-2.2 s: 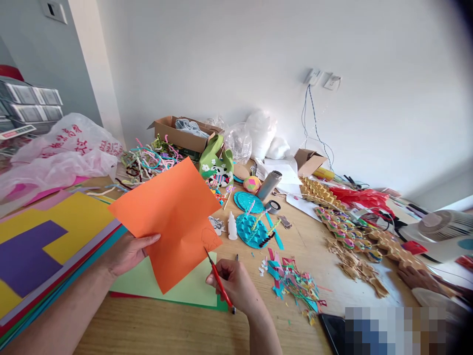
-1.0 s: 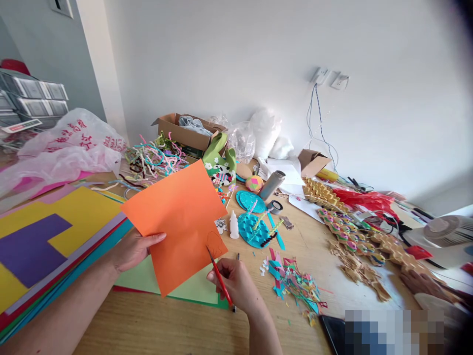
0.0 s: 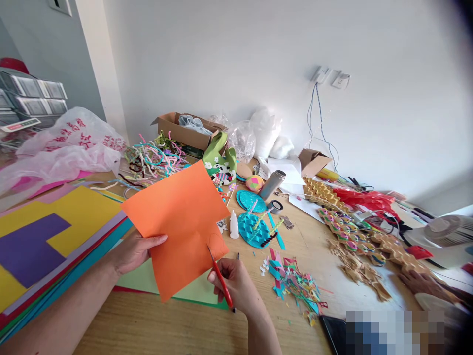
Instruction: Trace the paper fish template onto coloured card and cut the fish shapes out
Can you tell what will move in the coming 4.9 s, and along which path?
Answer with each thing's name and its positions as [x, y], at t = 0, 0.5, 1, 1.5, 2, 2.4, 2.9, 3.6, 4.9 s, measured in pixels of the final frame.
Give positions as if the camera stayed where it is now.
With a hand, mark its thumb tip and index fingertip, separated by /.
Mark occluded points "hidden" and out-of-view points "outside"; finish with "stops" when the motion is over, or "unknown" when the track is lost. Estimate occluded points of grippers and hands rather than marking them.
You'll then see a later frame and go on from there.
large orange card sheet: [178, 224] [178, 224] [179, 227] [178, 228] [180, 227] [181, 229] [181, 229] [181, 229] [181, 249]
red-handled scissors: [220, 277] [220, 277] [220, 276] [219, 276] [221, 277] [221, 276] [221, 276] [221, 277] [263, 288]
left hand: [168, 234]/[172, 216] [168, 234]/[171, 216] [170, 235]/[174, 220] [170, 234]/[173, 221] [169, 234]/[174, 221] [170, 234]/[173, 221] [171, 236]/[174, 222] [171, 236]/[176, 222] [167, 247]/[175, 231]
right hand: [202, 277]/[214, 284] [202, 275]/[216, 283] [205, 276]/[215, 285] [207, 281]/[214, 288] [209, 280]/[213, 285] [210, 283]/[212, 286] [208, 279]/[214, 286] [202, 274]/[216, 286] [258, 313]/[260, 296]

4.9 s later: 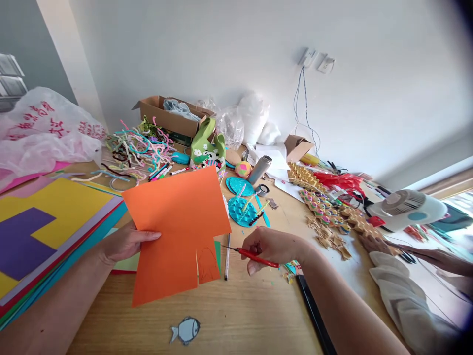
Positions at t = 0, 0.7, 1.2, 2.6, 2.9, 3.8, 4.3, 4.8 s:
large orange card sheet: [175, 232] [178, 238] [178, 240] [180, 240] [180, 241] [181, 241] [180, 240] [172, 221]
red-handled scissors: [251, 256] [239, 258] [235, 260] [229, 263] [228, 264] [224, 265] [222, 264] [232, 288]
left hand: [161, 231]/[168, 216] [161, 236]/[170, 224] [160, 240]/[170, 224] [160, 241]/[172, 227] [161, 240]/[173, 227] [161, 240]/[173, 226] [161, 239]/[172, 226] [159, 227]/[167, 211]
right hand: [246, 276]/[248, 264] [235, 282]/[235, 271] [235, 287]/[249, 267] [224, 269]/[245, 267] [221, 279]/[229, 275] [219, 275]/[202, 257] [218, 278]/[203, 259] [225, 287]/[220, 295]

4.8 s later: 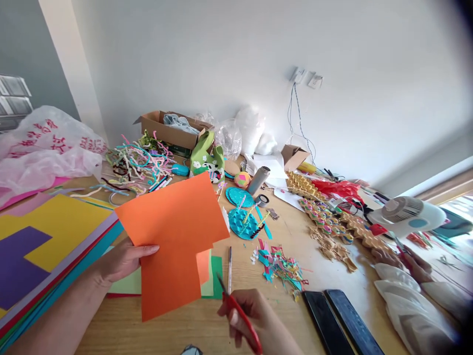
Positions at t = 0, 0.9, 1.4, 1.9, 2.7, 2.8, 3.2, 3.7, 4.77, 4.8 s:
large orange card sheet: [173, 238] [175, 239] [175, 240] [176, 241] [179, 246] [179, 246] [178, 246] [173, 237] [128, 222] [129, 222]
red-handled scissors: [236, 311] [212, 304] [212, 300] [215, 303] [213, 297] [213, 297] [213, 300] [233, 275] [191, 248] [191, 248]
small orange card piece: hidden hidden hidden hidden hidden hidden [211, 267] [211, 267] [168, 243] [169, 244]
left hand: [159, 244]/[167, 227] [162, 247]/[167, 229] [162, 248]/[168, 229] [164, 248]/[171, 227] [166, 251]/[175, 234] [166, 250]/[175, 233] [166, 250]/[174, 234] [162, 246]/[167, 229] [122, 239]/[119, 213] [122, 239]/[119, 212]
right hand: [229, 311]/[224, 319] [200, 288]/[203, 315] [200, 286]/[205, 312] [204, 288]/[204, 321] [201, 283]/[203, 310] [201, 283]/[202, 309] [199, 292]/[204, 314] [216, 275]/[224, 270] [174, 257]/[186, 250] [174, 257]/[186, 250]

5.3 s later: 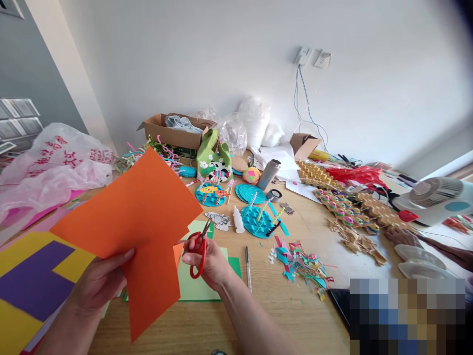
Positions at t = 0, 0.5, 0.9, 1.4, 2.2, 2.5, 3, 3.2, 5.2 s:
large orange card sheet: [137, 228] [126, 246] [120, 218] [117, 215] [167, 233] [173, 262] [180, 262] [180, 262] [182, 274]
red-handled scissors: [198, 249] [200, 243] [205, 231] [181, 201] [229, 255] [226, 258] [222, 255] [222, 256] [240, 266]
small orange card piece: [178, 253] [182, 252] [191, 236] [175, 210] [173, 211] stops
left hand: [135, 250]/[130, 226] [126, 246]/[120, 225] [115, 234]/[114, 216] [108, 235]/[108, 216] [157, 242]/[158, 225] [147, 257]/[138, 241] [153, 271]/[149, 254] [151, 272]/[144, 254] unknown
right hand: [184, 261]/[194, 250] [181, 259]/[193, 244] [201, 234]/[205, 232] [183, 204]/[181, 201] [209, 257]/[217, 248] [218, 264]/[221, 257] [224, 256]/[224, 256] [224, 256]/[222, 256] [232, 257]/[233, 259]

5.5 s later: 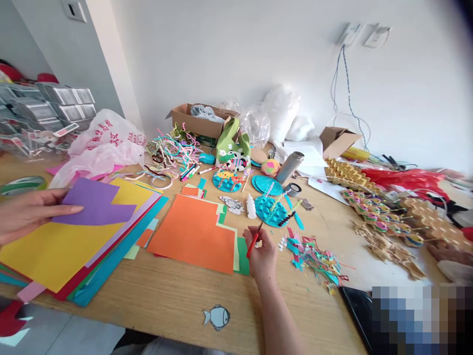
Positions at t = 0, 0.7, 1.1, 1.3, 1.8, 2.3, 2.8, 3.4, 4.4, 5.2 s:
red-handled scissors: [254, 240] [261, 236] [258, 236] [258, 237] [257, 237] [255, 238] [240, 241] [238, 260] [227, 322] [232, 234]
purple L-shaped card: [93, 204] [211, 227] stops
pale blue paper fish template: [217, 317] [217, 317] [217, 317] [217, 317] [217, 317] [217, 317] [217, 317] [217, 317] [217, 321] [210, 237]
left hand: [100, 208]/[104, 200] [205, 226]/[204, 219] [206, 228]/[203, 225] [207, 230]/[200, 222] [200, 230]/[198, 217] [198, 230]/[197, 222] [203, 239]/[206, 230] [206, 243]/[210, 234] [207, 245]/[212, 234] [208, 240]/[205, 244]
right hand: [246, 230]/[247, 231] [256, 227]/[255, 228] [254, 227]/[253, 229] [253, 228]/[252, 231] [253, 228]/[252, 231] [250, 229]/[250, 232] [235, 240]/[237, 239] [237, 260]/[233, 258] [235, 329]/[227, 324] [216, 233]/[222, 232]

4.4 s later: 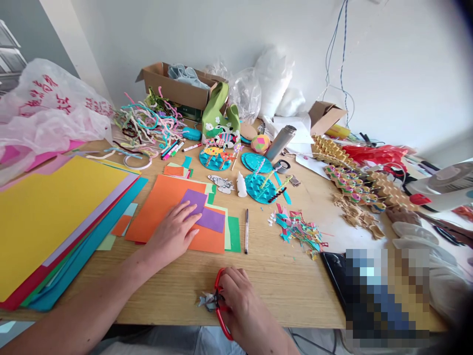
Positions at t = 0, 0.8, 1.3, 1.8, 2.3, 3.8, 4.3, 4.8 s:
red-handled scissors: [220, 301] [224, 216] [224, 190] [206, 183] [207, 185] [207, 186] [229, 200] [226, 203]
pale blue paper fish template: [210, 301] [198, 220] [204, 205] [194, 197] [200, 203] [199, 202] [214, 210] [203, 213]
left hand: [196, 228]/[201, 216] [197, 224]/[193, 228] [192, 213]/[193, 216] [190, 220]/[195, 216] [193, 223]/[198, 211] [195, 224]/[199, 213] [196, 225]/[198, 214] [198, 221]/[198, 207]
right hand: [229, 306]/[220, 303] [205, 215]/[212, 214] [207, 196]/[215, 194] [202, 189]/[202, 188] [209, 191]/[207, 191] [210, 190]/[208, 191] [224, 201]/[224, 203] [215, 204]/[218, 205]

